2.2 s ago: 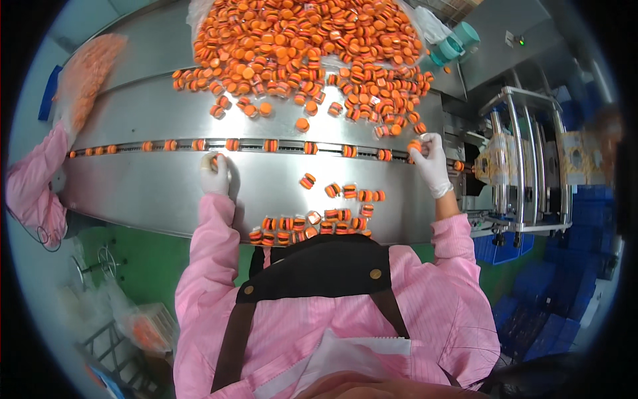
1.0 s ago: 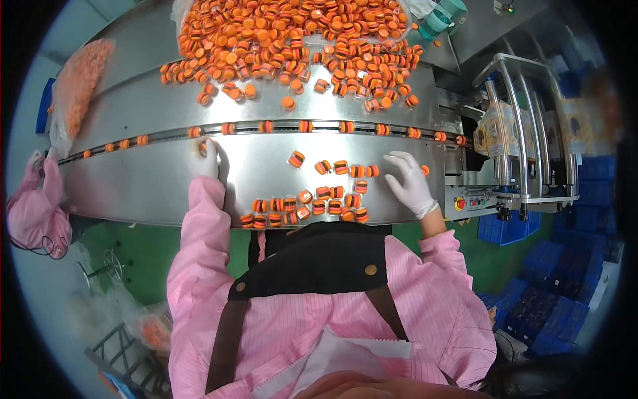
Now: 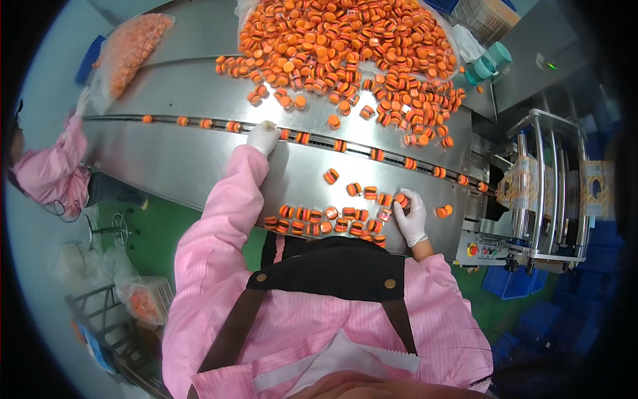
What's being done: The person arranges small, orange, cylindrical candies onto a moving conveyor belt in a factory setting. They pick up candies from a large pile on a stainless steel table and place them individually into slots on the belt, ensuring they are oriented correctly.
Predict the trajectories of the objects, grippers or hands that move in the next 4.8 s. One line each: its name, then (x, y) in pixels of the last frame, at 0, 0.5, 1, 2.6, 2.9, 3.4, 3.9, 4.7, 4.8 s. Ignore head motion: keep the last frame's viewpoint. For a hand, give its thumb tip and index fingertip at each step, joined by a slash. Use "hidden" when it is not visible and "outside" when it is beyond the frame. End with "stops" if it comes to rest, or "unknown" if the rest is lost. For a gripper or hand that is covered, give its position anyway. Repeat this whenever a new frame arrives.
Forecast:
orange burger-shaped candy: (283, 134) (319, 118) (319, 118) (319, 118) (319, 118) (319, 118) (319, 118) hidden hidden
orange burger-shaped candy: (402, 200) (401, 200) (401, 201) (401, 201) (401, 201) (403, 201) (402, 200) (395, 160) (377, 149)
orange burger-shaped candy: (286, 102) (284, 91) (213, 111) (304, 111) stops
orange burger-shaped candy: hidden hidden hidden (243, 79) (349, 93) (479, 137) stops
orange burger-shaped candy: hidden hidden hidden hidden hidden (232, 113) (255, 121) (296, 137) (296, 137)
orange burger-shaped candy: hidden hidden hidden hidden hidden (290, 101) (290, 101) (269, 132) (273, 136)
left hand: (278, 128)/(275, 129) (295, 97)/(286, 106) (213, 116)/(213, 112) (238, 117)/(240, 105) (271, 102)/(276, 91) (235, 115)/(233, 113) (283, 101)/(275, 94) (267, 138)/(271, 133) (268, 142)/(273, 134)
right hand: (397, 203)/(402, 192) (396, 205)/(401, 193) (396, 206)/(401, 195) (398, 207)/(403, 195) (397, 207)/(402, 196) (398, 206)/(407, 201) (396, 206)/(406, 201) (388, 172)/(396, 164) (369, 160)/(377, 153)

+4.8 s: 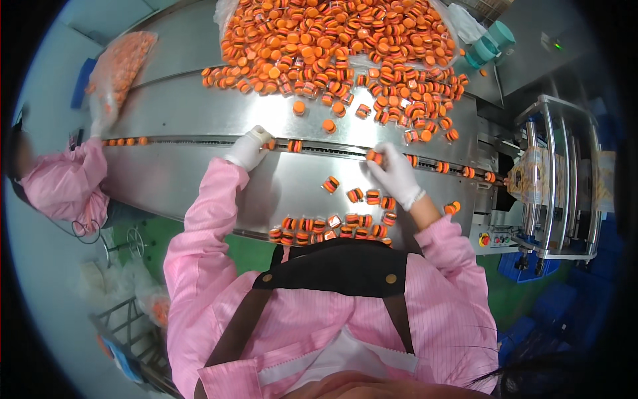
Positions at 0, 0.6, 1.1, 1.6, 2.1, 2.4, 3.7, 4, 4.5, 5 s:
orange burger-shaped candy: (374, 157) (429, 164) (474, 171) (474, 171) (474, 171) (474, 171) hidden hidden hidden hidden
orange burger-shaped candy: (270, 145) (493, 182) (493, 182) (493, 182) (493, 182) (493, 182) (493, 182) (493, 182) hidden hidden
orange burger-shaped candy: (299, 108) (297, 112) (277, 144) (297, 144) (347, 144) stops
orange burger-shaped candy: (329, 126) (329, 126) (325, 140) (350, 151) (471, 178) (471, 178) (471, 178) (471, 178) (471, 178) hidden
orange burger-shaped candy: hidden hidden (339, 107) (343, 106) (278, 139) (380, 165) stops
orange burger-shaped candy: (363, 111) (363, 111) (363, 111) (363, 111) (356, 116) (355, 126) (463, 209) stops
orange burger-shaped candy: hidden hidden hidden hidden hidden hidden (382, 176) (412, 192) (374, 181) (403, 186)
left hand: (265, 152)/(269, 142) (285, 121)/(301, 121) (273, 144)/(276, 142) (346, 113)/(338, 104) (274, 139)/(276, 138) (283, 127)/(278, 117) (231, 166)/(229, 159) (230, 163)/(228, 156) (231, 161)/(229, 155) (236, 164)/(234, 160)
right hand: (370, 163)/(377, 154) (353, 136)/(340, 127) (325, 145)/(324, 140) (353, 144)/(359, 134) (354, 122)/(358, 108) (352, 132)/(353, 123) (380, 182)/(382, 165) (410, 197)/(415, 180) (369, 186)/(374, 169) (398, 189)/(407, 175)

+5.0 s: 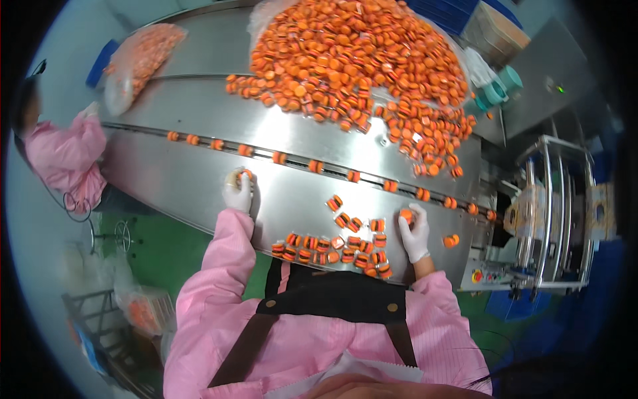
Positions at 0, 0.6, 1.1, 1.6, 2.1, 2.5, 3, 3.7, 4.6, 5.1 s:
orange burger-shaped candy: (406, 215) (404, 216) (404, 215) (404, 218) (402, 220) (402, 220) (400, 219) (398, 219) (379, 186) (400, 191)
orange burger-shaped candy: (245, 175) (243, 174) (238, 177) (220, 138) (374, 159) (502, 190) stops
orange burger-shaped candy: hidden hidden hidden hidden hidden (228, 129) (244, 141) (267, 159) stops
orange burger-shaped candy: hidden hidden hidden hidden hidden hidden hidden (265, 137) (287, 165) (287, 165)
orange burger-shaped candy: hidden hidden hidden hidden hidden hidden hidden hidden (306, 102) (319, 143)
left hand: (245, 175)/(244, 170) (247, 174)/(245, 169) (243, 174)/(241, 169) (233, 146)/(232, 145) (272, 107)/(266, 102) (235, 131)/(223, 133) (264, 128)/(252, 120) (265, 132)/(268, 129) (294, 114)/(284, 110) (301, 159)/(300, 150)
right hand: (401, 218)/(411, 206) (398, 219)/(409, 211) (398, 219)/(408, 211) (397, 221)/(407, 212) (397, 223)/(409, 215) (397, 224)/(408, 217) (396, 223)/(407, 217) (395, 222)/(406, 216) (389, 183)/(395, 172) (408, 174)/(420, 165)

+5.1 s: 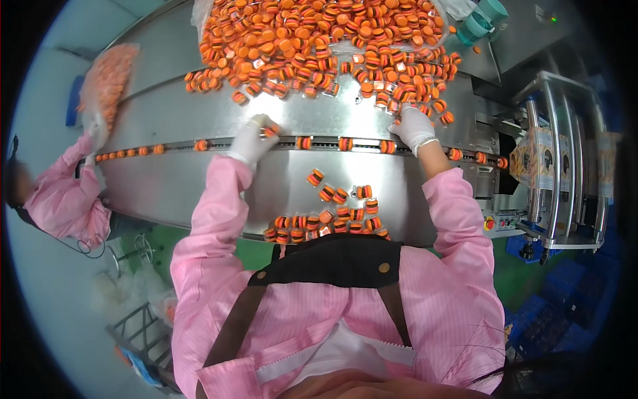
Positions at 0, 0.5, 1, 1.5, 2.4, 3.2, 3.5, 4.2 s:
orange burger-shaped candy: (269, 131) (487, 168) (487, 168) (487, 168) (487, 168) (487, 168) (487, 168) hidden
orange burger-shaped candy: (397, 123) (379, 160) (385, 172) (370, 160) (463, 168) stops
orange burger-shaped candy: hidden (245, 104) (253, 112) (264, 144) (393, 169) stops
orange burger-shaped candy: hidden hidden hidden hidden (264, 117) (244, 170) stops
orange burger-shaped candy: hidden hidden hidden hidden (385, 110) (387, 170) (386, 176) (392, 175)
left hand: (274, 139)/(270, 130) (286, 132)/(283, 121) (255, 119)/(254, 108) (259, 147)/(258, 138) (270, 122)/(261, 116) (255, 171)/(242, 172) (257, 169)/(250, 162) (251, 164)/(248, 158)
right hand: (393, 127)/(405, 116) (384, 163)/(381, 156) (386, 177)/(384, 169) (371, 163)/(374, 154) (384, 120)/(387, 103) (381, 175)/(380, 168) (382, 179)/(380, 170) (387, 176)/(385, 167)

